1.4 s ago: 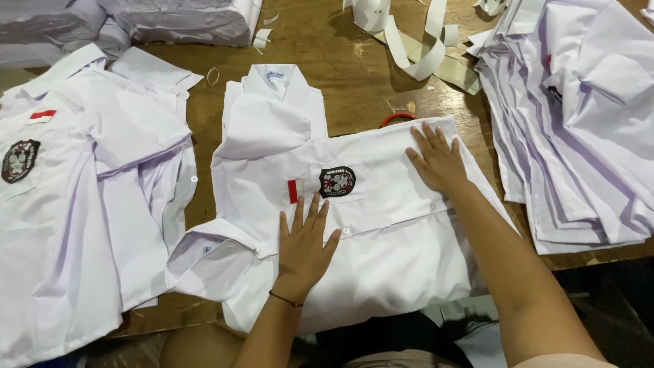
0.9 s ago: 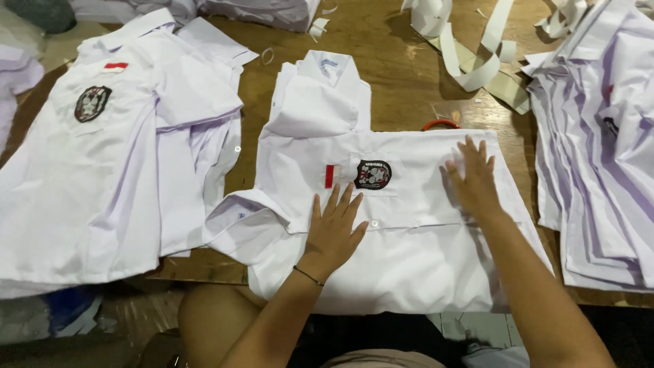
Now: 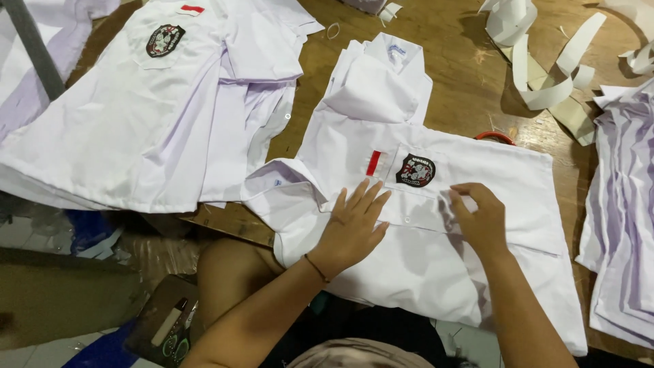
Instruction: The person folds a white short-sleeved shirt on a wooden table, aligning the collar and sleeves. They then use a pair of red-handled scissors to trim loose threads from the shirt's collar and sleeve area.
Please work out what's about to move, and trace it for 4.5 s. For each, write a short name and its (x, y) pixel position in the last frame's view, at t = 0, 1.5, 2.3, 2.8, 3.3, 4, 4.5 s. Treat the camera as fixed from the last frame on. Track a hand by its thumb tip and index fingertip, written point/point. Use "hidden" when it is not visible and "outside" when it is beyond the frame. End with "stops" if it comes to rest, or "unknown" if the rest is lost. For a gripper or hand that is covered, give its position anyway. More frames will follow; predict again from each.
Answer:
right hand: (450, 193)/(452, 192) (391, 149)/(397, 148) (391, 146)/(401, 145) (411, 132)/(412, 139) (402, 139)/(405, 142) (431, 118)/(433, 121) (411, 151)/(411, 151)

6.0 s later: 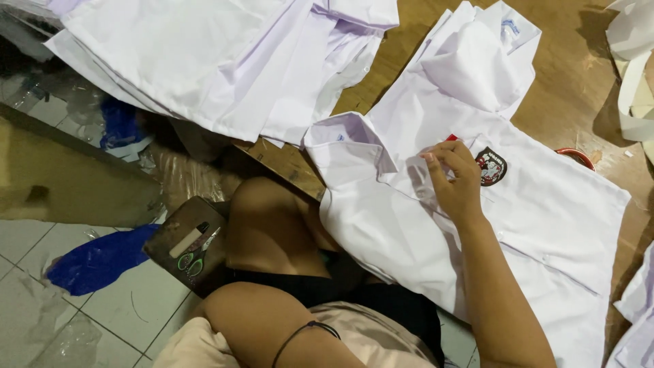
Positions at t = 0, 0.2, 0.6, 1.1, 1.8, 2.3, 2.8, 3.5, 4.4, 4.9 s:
white short-sleeved shirt with badge: (468, 225) (468, 225) (468, 225) (457, 222) (483, 230) (484, 236) (482, 237) (481, 234) (476, 227) (476, 231)
right hand: (427, 152)/(422, 159) (423, 148)/(419, 154) (382, 122)/(384, 113) (388, 128)/(386, 134) (417, 162)/(418, 168) (430, 160)/(434, 165) (431, 172)/(424, 177) (396, 190)/(399, 191) (399, 138)/(408, 111) (415, 172)/(407, 175)

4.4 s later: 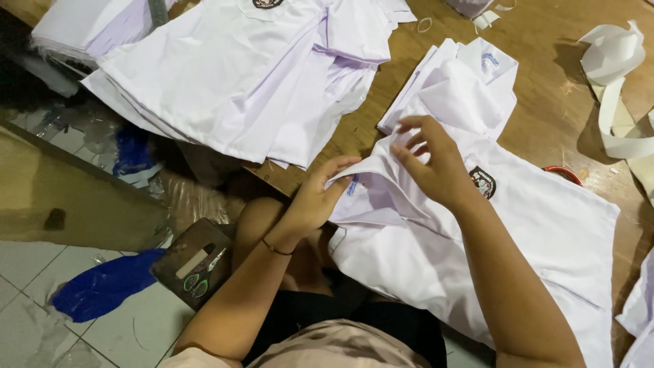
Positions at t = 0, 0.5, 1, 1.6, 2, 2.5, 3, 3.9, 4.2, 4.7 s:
white short-sleeved shirt with badge: (470, 238) (471, 243) (474, 242) (471, 245) (471, 248) (471, 249) (475, 249) (476, 245) (480, 248) (505, 259)
left hand: (349, 179)/(361, 161) (341, 176)/(353, 173) (347, 176)/(355, 181) (344, 189)/(348, 191) (363, 187)/(364, 178) (368, 191)/(378, 188) (373, 206)/(381, 192) (366, 234)/(381, 220) (369, 212)/(376, 208) (393, 227)/(381, 233)
right hand: (391, 153)/(398, 129) (409, 185)/(401, 187) (417, 194)/(416, 192) (428, 210)/(427, 197) (386, 200)/(383, 175) (407, 194)/(402, 200) (425, 201)/(419, 214) (425, 166)/(421, 182) (470, 219)/(454, 224) (411, 251)/(401, 242)

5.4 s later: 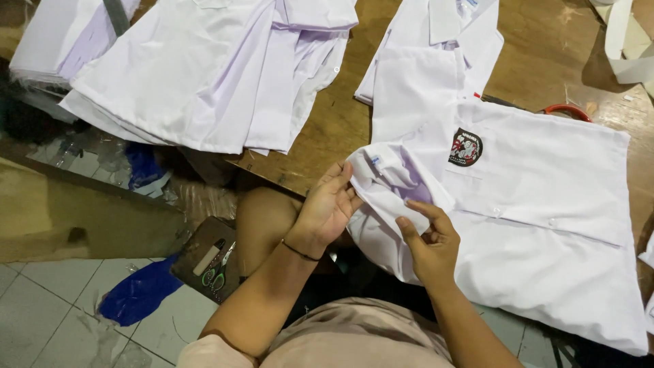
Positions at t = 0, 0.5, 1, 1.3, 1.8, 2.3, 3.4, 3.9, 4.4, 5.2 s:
white short-sleeved shirt with badge: (485, 210) (485, 210) (484, 209) (482, 210) (481, 209) (478, 212) (469, 211) (469, 208) (461, 208) (499, 212)
left hand: (350, 162)/(358, 161) (352, 158)/(361, 154) (368, 166)/(374, 163) (348, 153)/(362, 154) (365, 169)/(361, 147) (370, 186)/(375, 143) (342, 164)/(367, 137) (357, 136)/(375, 129) (372, 135)/(372, 117) (383, 129)/(392, 108)
right hand: (402, 219)/(412, 203) (404, 230)/(423, 217) (405, 227)/(426, 212) (395, 232)/(413, 219) (409, 225)/(416, 214) (392, 176)/(387, 157) (422, 131)/(414, 130) (412, 135)/(405, 124) (401, 134)/(396, 119) (426, 126)/(406, 97)

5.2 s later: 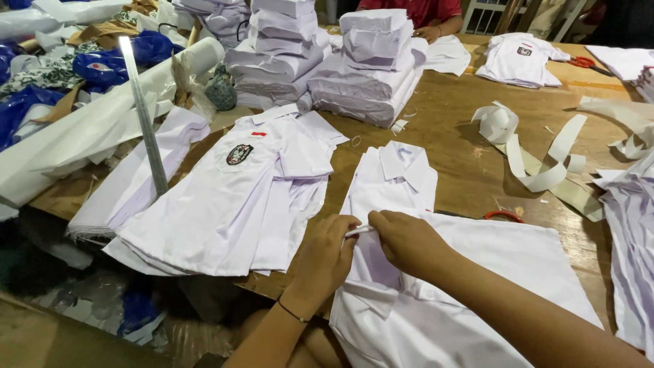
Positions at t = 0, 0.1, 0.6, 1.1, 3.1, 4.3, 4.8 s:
white short-sleeved shirt with badge: (455, 296) (457, 298) (473, 308) (493, 312) (497, 365) (437, 335) (433, 332)
left hand: (356, 242)/(358, 228) (355, 238)/(362, 224) (381, 240)/(399, 220) (406, 193)/(415, 196) (442, 282)/(410, 245) (404, 249)/(399, 249) (406, 254)/(407, 249)
right hand: (388, 238)/(369, 219) (390, 235)/(376, 219) (425, 221)/(429, 215) (479, 239)/(453, 194) outside (555, 297)/(553, 306) (517, 295)/(517, 280)

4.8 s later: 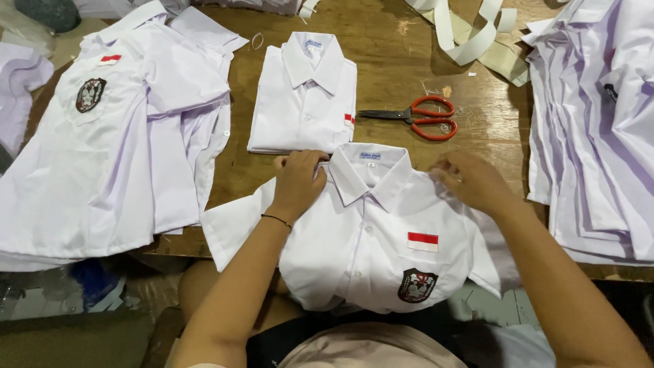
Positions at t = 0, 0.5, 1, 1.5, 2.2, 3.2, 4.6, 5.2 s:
left hand: (324, 169)/(324, 162) (332, 165)/(331, 164) (328, 164)/(329, 164) (356, 189)/(362, 169) (354, 188)/(362, 167) (350, 185)/(358, 165) (455, 255)/(459, 237) (452, 254)/(458, 237)
right hand: (439, 183)/(439, 167) (401, 163)/(412, 171) (400, 162)/(415, 170) (388, 181)/(391, 168) (374, 189)/(374, 188) (365, 215)/(375, 186) (500, 172)/(503, 168) (514, 228)/(514, 217)

